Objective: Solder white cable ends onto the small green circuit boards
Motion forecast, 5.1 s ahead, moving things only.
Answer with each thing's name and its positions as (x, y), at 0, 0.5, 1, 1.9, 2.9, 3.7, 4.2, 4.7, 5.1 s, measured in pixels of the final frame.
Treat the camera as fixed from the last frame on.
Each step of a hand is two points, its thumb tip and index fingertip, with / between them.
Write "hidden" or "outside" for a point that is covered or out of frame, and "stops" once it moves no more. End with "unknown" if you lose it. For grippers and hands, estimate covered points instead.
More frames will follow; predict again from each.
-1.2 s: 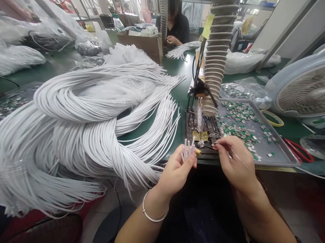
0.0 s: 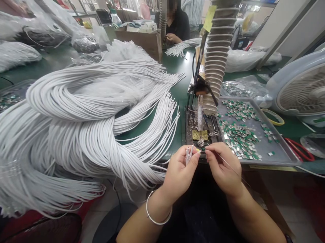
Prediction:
bunch of white cables: (188, 155) (190, 156) (193, 158) (191, 154) (188, 148) (190, 148) (189, 147) (190, 142) (190, 141)
thin solder wire: (223, 159) (216, 162) (225, 163) (225, 161) (222, 173) (223, 165) stops
small green circuit board: (203, 150) (202, 151) (206, 152) (203, 148) (200, 147) (202, 146) (202, 144) (202, 141) (202, 140)
left hand: (199, 153)/(198, 156) (200, 154)/(200, 160) (202, 156)/(201, 159) (199, 150)/(199, 152) (196, 148)/(196, 149) (200, 147)/(198, 150) (199, 147)/(198, 149) (200, 144)/(199, 146) (199, 142)/(198, 143)
right hand: (209, 152)/(205, 151) (207, 155)/(199, 152) (212, 152)/(206, 155) (207, 152)/(205, 151) (210, 165)/(204, 158) (213, 157)/(205, 154) (211, 155)/(204, 152) (211, 153)/(203, 148) (210, 151)/(203, 146)

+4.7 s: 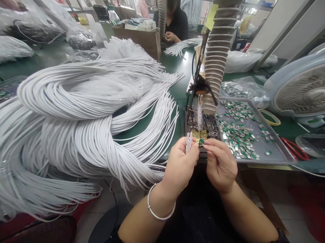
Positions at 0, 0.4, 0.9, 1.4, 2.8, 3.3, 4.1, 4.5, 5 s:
bunch of white cables: (189, 142) (189, 140) (189, 140) (189, 143) (188, 145) (188, 142) (188, 140) (188, 144) (189, 166)
thin solder wire: (222, 164) (221, 163) (221, 163) (221, 164) (222, 157) (221, 156) (222, 156) (222, 158) (227, 161)
small green circuit board: (201, 141) (202, 140) (202, 139) (201, 141) (199, 141) (198, 137) (199, 136) (198, 139) (205, 158)
left hand: (200, 143)/(198, 145) (199, 141)/(197, 143) (198, 141)/(197, 143) (198, 143)/(197, 146) (199, 146)/(198, 151) (199, 143)/(197, 148) (198, 141)/(198, 146) (198, 145)/(197, 149) (198, 159)/(201, 168)
right hand: (210, 152)/(203, 148) (209, 150)/(202, 146) (209, 150)/(202, 145) (209, 152)/(202, 147) (211, 151)/(206, 148) (208, 147)/(202, 146) (207, 146)/(202, 143) (209, 150)/(203, 147) (237, 153)/(224, 152)

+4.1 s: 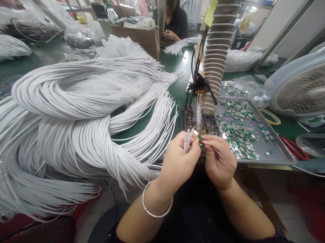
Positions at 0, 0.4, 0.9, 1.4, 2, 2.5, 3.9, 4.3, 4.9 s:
bunch of white cables: (187, 140) (188, 145) (188, 167) (185, 157) (178, 146) (183, 143) (187, 143) (187, 142) (187, 140)
thin solder wire: (221, 156) (222, 158) (227, 162) (250, 146) (242, 145) (235, 162) (229, 172) (229, 168) (227, 167)
small green circuit board: (198, 136) (198, 139) (204, 159) hidden hidden hidden hidden hidden hidden
small green circuit board: hidden hidden hidden hidden hidden (216, 149) (200, 145) (201, 143) (201, 141)
left hand: (197, 141)/(197, 146) (197, 145)/(196, 150) (197, 160)/(201, 168) (198, 160)/(193, 168) (189, 150)/(187, 150) (193, 145)/(191, 148) (199, 144)/(196, 147) (199, 143)/(197, 145) (198, 141)/(197, 144)
right hand: (206, 146)/(201, 143) (208, 150)/(202, 147) (237, 153)/(223, 153) (235, 136)/(231, 134) (231, 133)/(225, 131) (220, 150)/(215, 149) (216, 158)/(215, 144) (213, 157)/(205, 150) (210, 155)/(203, 148)

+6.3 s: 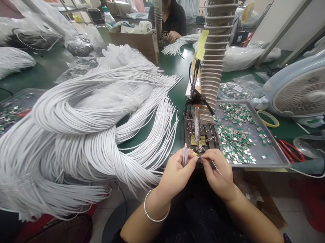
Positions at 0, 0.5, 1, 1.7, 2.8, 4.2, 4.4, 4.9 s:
thin solder wire: (218, 170) (223, 165) (220, 164) (220, 164) (243, 149) (223, 168) (222, 168) (217, 167)
small green circuit board: (199, 157) (198, 149) (198, 147) (198, 147) hidden hidden hidden hidden
left hand: (197, 157)/(196, 160) (196, 154)/(195, 158) (196, 152)/(195, 156) (197, 150)/(194, 154) (192, 157)/(195, 157) (200, 153)/(197, 156) stops
right hand: (205, 159)/(201, 159) (213, 158)/(211, 148) (209, 158)/(202, 154) (208, 156)/(201, 153) (227, 141)/(223, 140) (206, 156)/(204, 155) (205, 156)/(203, 155) (207, 158)/(203, 153)

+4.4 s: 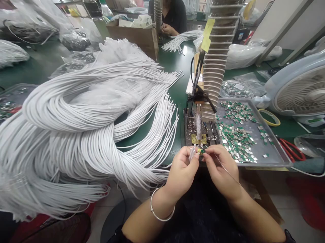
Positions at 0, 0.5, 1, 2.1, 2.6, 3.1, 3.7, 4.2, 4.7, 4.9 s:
thin solder wire: (223, 167) (219, 166) (222, 172) (219, 174) (220, 174) (217, 168) (224, 165) (221, 164) stops
small green circuit board: (203, 151) (201, 152) (201, 149) (202, 147) (201, 149) (200, 154) (200, 148) (200, 145) stops
right hand: (206, 154)/(204, 154) (209, 157)/(204, 152) (211, 162)/(205, 156) (207, 157)/(201, 152) (211, 159)/(205, 152) (206, 156)/(201, 154) (212, 157)/(208, 154) (208, 155)/(202, 153) stops

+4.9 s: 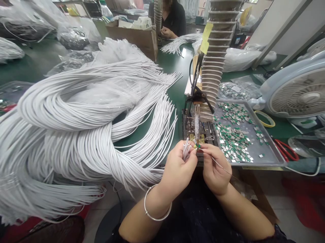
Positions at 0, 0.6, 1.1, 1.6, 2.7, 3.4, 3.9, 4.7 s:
bunch of white cables: (186, 149) (187, 161) (187, 159) (189, 157) (188, 159) (187, 158) stops
thin solder wire: (217, 162) (230, 169) (240, 147) (241, 150) (222, 165) (224, 170) (220, 169) (219, 168)
small green circuit board: (198, 145) (202, 159) (212, 157) (211, 157) hidden hidden hidden hidden
small green circuit board: hidden hidden hidden (223, 143) (200, 150) (199, 149) stops
left hand: (195, 150)/(194, 154) (192, 158)/(199, 161) (194, 160)/(196, 160) (196, 158)/(196, 157) (197, 154)/(195, 161) (198, 153)/(194, 159) (198, 153)/(194, 157) (197, 152)/(193, 156)
right hand: (205, 154)/(200, 152) (220, 162)/(213, 157) (224, 139)/(221, 137) (227, 140)/(222, 138) (205, 155)/(203, 152) (215, 163)/(212, 153) (209, 159)/(203, 156) (208, 157)/(201, 152)

